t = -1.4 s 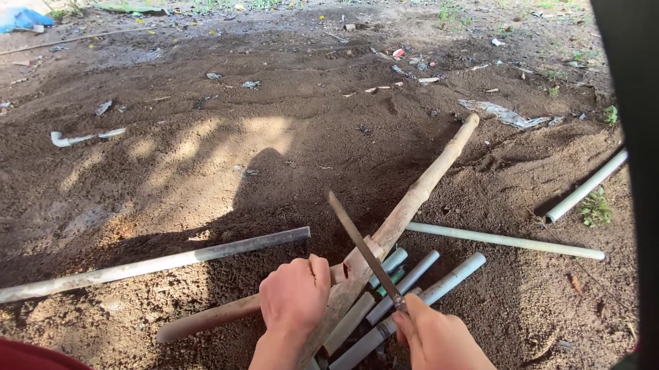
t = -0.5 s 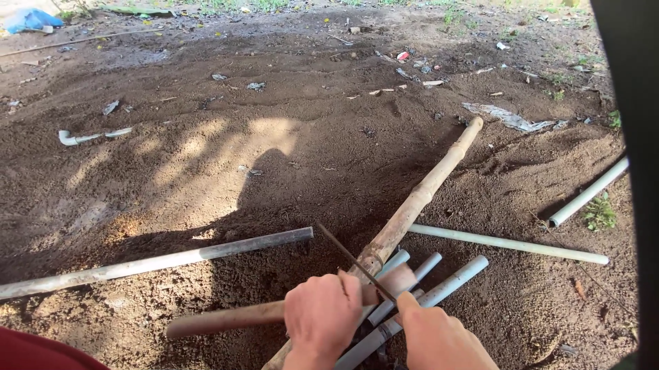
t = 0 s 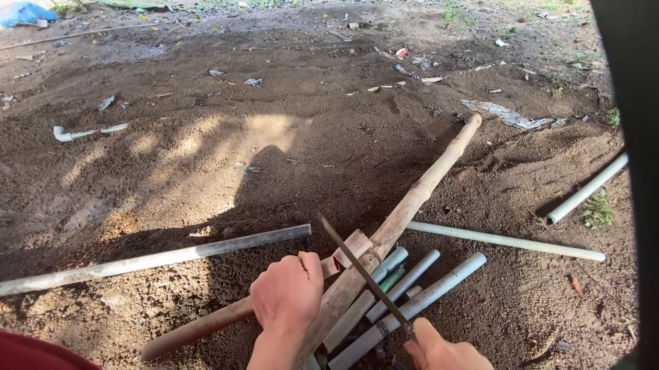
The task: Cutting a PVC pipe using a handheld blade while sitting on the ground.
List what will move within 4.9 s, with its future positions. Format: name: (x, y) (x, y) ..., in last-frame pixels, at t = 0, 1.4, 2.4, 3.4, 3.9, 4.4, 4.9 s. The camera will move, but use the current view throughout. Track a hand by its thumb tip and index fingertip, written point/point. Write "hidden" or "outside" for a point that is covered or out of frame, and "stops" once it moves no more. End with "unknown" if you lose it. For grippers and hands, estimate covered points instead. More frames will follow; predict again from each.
tan PVC pipe with red interior: (243, 307) (251, 306) (271, 308) (281, 285) (315, 285) (328, 291) (332, 292)
saw blade with wrapped handle: (379, 291) (374, 275) (377, 281) (433, 227) (417, 220) (409, 224) (412, 217)
short tan pipe piece: (353, 248) (357, 244) (395, 276) (400, 260) (420, 259) (418, 254) (418, 251)
left hand: (302, 255)/(305, 291) (310, 256)/(309, 289) (345, 280)/(360, 304) (344, 255)/(356, 281) (370, 250)/(370, 288) (368, 248)/(377, 281) (366, 243)/(388, 271)
right hand: (409, 347)/(422, 338) (400, 330)/(407, 326) (401, 324)/(406, 330) (399, 230)/(409, 269) (408, 233)/(423, 274) (407, 232)/(413, 259) (408, 228)/(406, 256)

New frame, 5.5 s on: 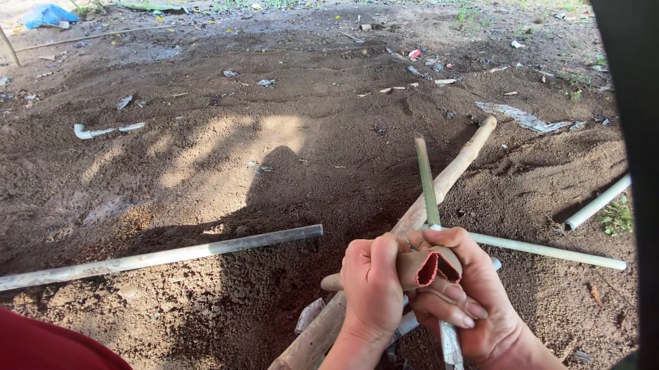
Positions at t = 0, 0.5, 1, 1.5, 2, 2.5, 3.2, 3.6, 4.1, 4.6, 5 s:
tan PVC pipe with red interior: (366, 275) (326, 272) (323, 333) (308, 359) (338, 363) (372, 367) (280, 316) (260, 332) (264, 365) outside (220, 283)
saw blade with wrapped handle: (433, 221) (455, 285) (455, 287) (440, 283) (459, 303) (467, 275) (433, 255) (401, 245) (391, 253) (344, 284) (316, 278)
short tan pipe piece: (447, 264) (450, 266) hidden hidden hidden (416, 300) (380, 271) (389, 266) (382, 271) (341, 310) (301, 296)
left hand: (389, 240)/(414, 272) (464, 262)/(413, 252) (430, 294)/(407, 298) (410, 280)/(385, 319) (417, 303)/(400, 338) (451, 313)/(416, 297) (381, 292)/(367, 273) (349, 294)/(344, 286) (350, 309)/(349, 321) (315, 302)/(303, 291) (256, 291)/(270, 310)
right hand: (434, 233)/(420, 246) (449, 242)/(458, 264) (436, 263)/(437, 295) (406, 286)/(404, 290) (419, 301)/(421, 306) (430, 282)/(431, 288) (398, 259)/(408, 276) (365, 267)/(387, 287) (365, 276)/(372, 290) (331, 295)/(338, 309) (295, 281)/(302, 292)

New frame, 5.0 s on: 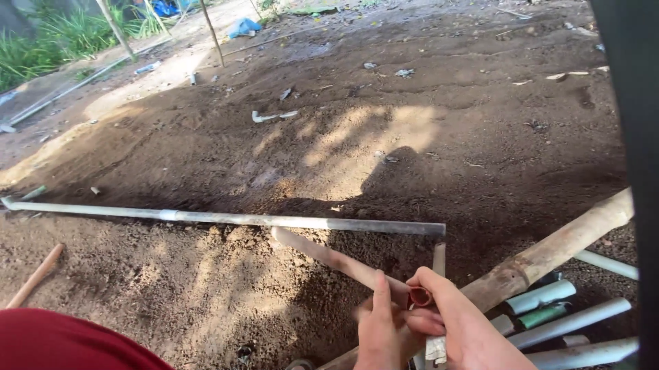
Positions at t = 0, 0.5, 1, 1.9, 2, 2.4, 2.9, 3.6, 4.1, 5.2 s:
tan PVC pipe with red interior: (345, 264) (345, 290) (362, 234) (409, 214) (389, 237) (370, 283) (387, 264) (415, 172) (427, 183) (382, 238)
saw blade with wrapped handle: (438, 283) (452, 265) (488, 274) (499, 339) (488, 322) (509, 302) (501, 299) outside (474, 342) (534, 308)
short tan pipe piece: (420, 296) (445, 290) (481, 307) (507, 349) (495, 348) (494, 334) (471, 339) (488, 340) (453, 345) (471, 319)
left hand: (376, 280)/(386, 300) (390, 294)/(410, 290) (443, 294)/(430, 299) (476, 269)/(509, 275) (449, 263)/(446, 306) (416, 293)/(416, 308) (424, 267)/(411, 295) (472, 246)/(457, 283) (475, 253)/(469, 285) (418, 256)/(424, 270)
right hand: (415, 280)/(421, 293) (420, 287)/(423, 298) (453, 303)/(464, 308) (492, 311)/(504, 340) (478, 321)/(501, 346) (468, 327)/(476, 324) (485, 304)/(458, 327) (494, 322)/outside (450, 359)/(433, 353) (507, 298)/(496, 315)

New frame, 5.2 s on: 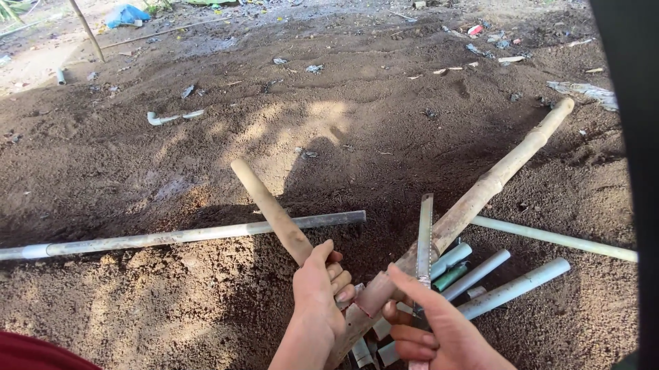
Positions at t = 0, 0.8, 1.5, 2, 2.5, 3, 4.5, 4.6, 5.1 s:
tan PVC pipe with red interior: (288, 231) (279, 227) (267, 207) (272, 221) (278, 239) (294, 259) (285, 234) (293, 245) (283, 238)
saw blade with wrapped handle: (423, 272) (400, 299) (380, 309) (388, 298) (402, 280) (397, 271) (530, 272) (470, 273) (395, 260)
short tan pipe piece: (375, 294) (363, 294) (360, 310) (363, 312) (364, 312) (368, 316) (595, 301) (646, 338) hidden
left hand: (325, 244)/(332, 256) (316, 238)/(324, 251) (320, 229)/(332, 248) (318, 231)/(329, 245) (316, 246)/(324, 255) (325, 257)/(326, 266) (321, 239)/(326, 226) (332, 244)/(337, 231) (360, 261)/(354, 238)
right hand: (401, 268)/(395, 286) (393, 289)/(378, 287) (383, 302)/(366, 317) (372, 326)/(368, 323) (362, 334)/(364, 325) (366, 336)/(372, 320) (514, 253)/(487, 273) (457, 259)/(453, 250) (405, 273)/(386, 252)

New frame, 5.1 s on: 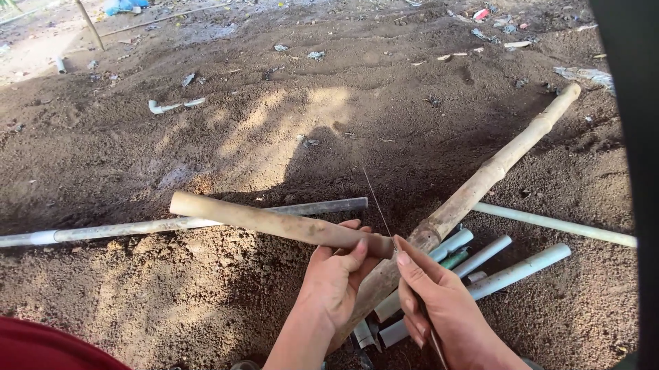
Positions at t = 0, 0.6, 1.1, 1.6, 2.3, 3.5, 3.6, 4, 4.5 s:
tan PVC pipe with red interior: (283, 224) (281, 238) (326, 233) (296, 222) (283, 247) (308, 224) (313, 222) (311, 226) (296, 232)
saw blade with wrapped handle: (395, 245) (403, 250) (412, 261) (428, 238) (414, 274) (383, 304) (380, 304) (380, 304) (389, 308)
left hand: (360, 246)/(354, 224) (373, 243)/(368, 229) (402, 265)/(405, 256) (391, 237)/(391, 228) (357, 260)/(348, 258) (356, 275)/(350, 271) (356, 278)/(349, 268) (355, 279)/(351, 272) (356, 276)/(347, 277)
right hand: (405, 257)/(387, 237) (405, 260)/(396, 237) (418, 267)/(408, 256) (436, 234)/(409, 226) (411, 289)/(401, 285) (404, 345)/(404, 345) (410, 353)/(403, 346) (407, 342)/(397, 346) (401, 335)/(409, 343)

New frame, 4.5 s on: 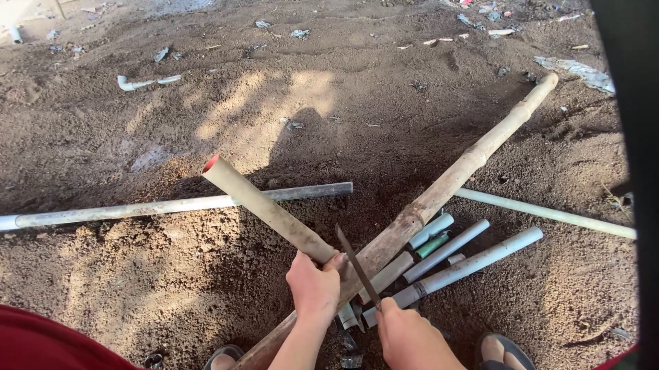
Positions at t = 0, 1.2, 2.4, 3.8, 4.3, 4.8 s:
tan PVC pipe with red interior: (278, 216) (267, 226) (303, 226) (295, 223) (301, 225) (393, 246)
saw blade with wrapped handle: (371, 290) (372, 293) (384, 274) (454, 273) (486, 291) (514, 297)
left hand: (339, 259)/(329, 260) (329, 256)/(318, 256) (311, 220)/(332, 233) (310, 217)/(328, 242) (302, 223)/(335, 242) (365, 245)/(403, 288)
right hand: (382, 316)/(389, 323) (382, 321)/(384, 332) (385, 296)/(384, 310) (448, 284)/(430, 288) (476, 302)/(460, 299) (453, 258)/(426, 271)

